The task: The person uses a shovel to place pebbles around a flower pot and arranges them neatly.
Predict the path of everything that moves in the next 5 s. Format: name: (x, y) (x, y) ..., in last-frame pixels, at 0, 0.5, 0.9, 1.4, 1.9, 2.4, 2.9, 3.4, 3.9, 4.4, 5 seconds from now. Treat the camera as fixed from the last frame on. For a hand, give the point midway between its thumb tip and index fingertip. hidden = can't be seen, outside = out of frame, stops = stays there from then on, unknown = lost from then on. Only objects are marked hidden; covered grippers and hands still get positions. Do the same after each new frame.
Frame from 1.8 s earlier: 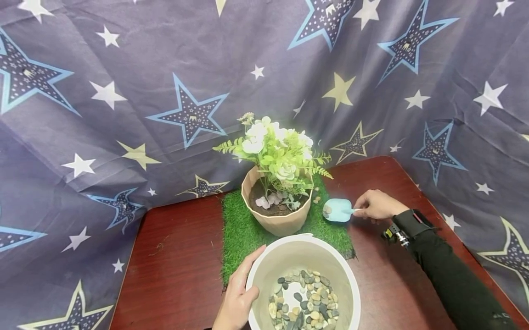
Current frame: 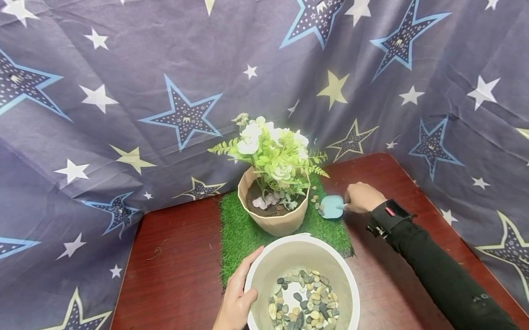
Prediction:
light blue plastic shovel: (333, 207) (332, 211) (329, 210) (329, 210) (329, 209) (334, 204) (342, 202) (310, 272) (292, 279) (300, 293) (299, 306)
right hand: (335, 208) (335, 210) (332, 205) (330, 204) (331, 203) (338, 202) (353, 205) (326, 264) (291, 268) (291, 273) (299, 285)

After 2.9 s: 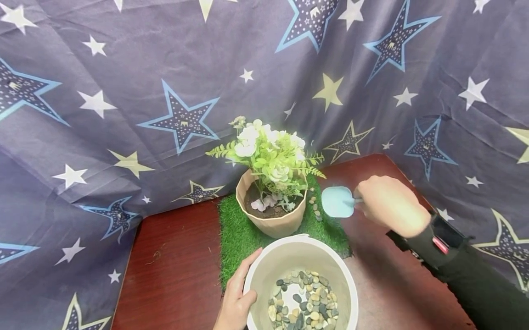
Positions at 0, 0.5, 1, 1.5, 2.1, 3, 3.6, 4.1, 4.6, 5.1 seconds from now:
light blue plastic shovel: (339, 202) (308, 272) (290, 280) (299, 293) (298, 307) (287, 305) (286, 307) (288, 312) (287, 314) (284, 312)
small bunch of dark and pale pebbles: hidden hidden hidden hidden hidden (274, 309) (273, 318) (275, 328) (276, 329) (273, 326)
right hand: (350, 205) (324, 263) (289, 269) (290, 274) (297, 286) (294, 291) (290, 294) stops

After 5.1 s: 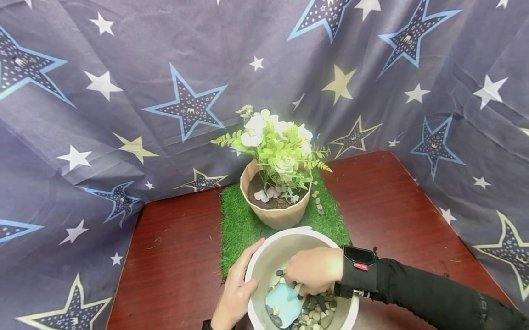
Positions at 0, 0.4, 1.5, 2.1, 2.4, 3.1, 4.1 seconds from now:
light blue plastic shovel: (285, 303) (285, 300) (335, 236) (345, 225) (343, 228) (335, 224) (333, 221)
white plastic bucket of pebbles: (302, 286) (302, 286) (267, 293) (202, 294) (179, 292) (159, 285) (159, 284)
small bunch of dark and pale pebbles: (274, 315) (271, 317) (316, 240) (330, 224) (328, 227) (322, 223) (320, 220)
left hand: (250, 260) (250, 259) (216, 278) (151, 296) (127, 301) (107, 293) (105, 295)
right hand: (292, 289) (294, 286) (349, 237) (354, 230) (349, 232) (337, 227) (338, 223)

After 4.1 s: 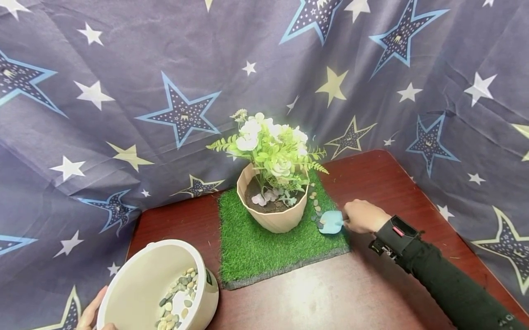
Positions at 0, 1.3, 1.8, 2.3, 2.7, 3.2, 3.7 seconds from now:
light blue plastic shovel: (331, 222) (333, 226) (331, 226) (332, 226) (334, 227) (332, 226) (331, 233)
right hand: (337, 224) (335, 230) (335, 230) (335, 229) (339, 233) (335, 233) (336, 238)

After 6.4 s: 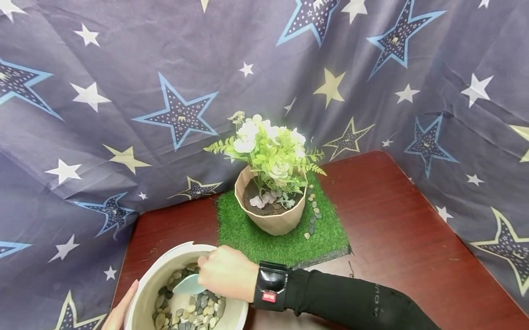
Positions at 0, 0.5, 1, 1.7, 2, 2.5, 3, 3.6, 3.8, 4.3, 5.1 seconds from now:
light blue plastic shovel: (190, 285) (190, 295) (206, 308) (196, 308) (206, 289) (220, 280) (221, 281) (271, 248) (299, 235) (323, 229) (314, 255)
white plastic bucket of pebbles: (185, 295) (188, 295) (189, 295) (190, 295) (187, 294) (185, 295) (182, 295) (155, 297) (154, 298) (156, 296) (155, 290)
small bunch of mixed-color pebbles: hidden hidden hidden (184, 319) (196, 297) (209, 289) (210, 292) (259, 254) (286, 239) (310, 231) (302, 254)
right hand: (202, 275) (196, 288) (209, 297) (212, 297) (222, 280) (232, 272) (235, 273) (284, 249) (309, 238) (331, 235) (317, 261)

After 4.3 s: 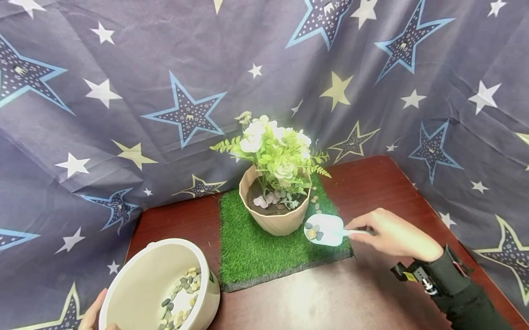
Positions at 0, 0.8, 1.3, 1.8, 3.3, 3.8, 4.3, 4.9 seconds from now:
light blue plastic shovel: (326, 230) (316, 256) (318, 253) (317, 252) (314, 252) (312, 255) (306, 256) (312, 251)
small bunch of mixed-color pebbles: (313, 232) (305, 255) (307, 250) (307, 250) (303, 247) (301, 247) (296, 248) (296, 248)
left hand: (104, 307) (103, 295) stops
right hand: (335, 237) (319, 263) (320, 263) (322, 263) (324, 259) (323, 263) (318, 263) (323, 260)

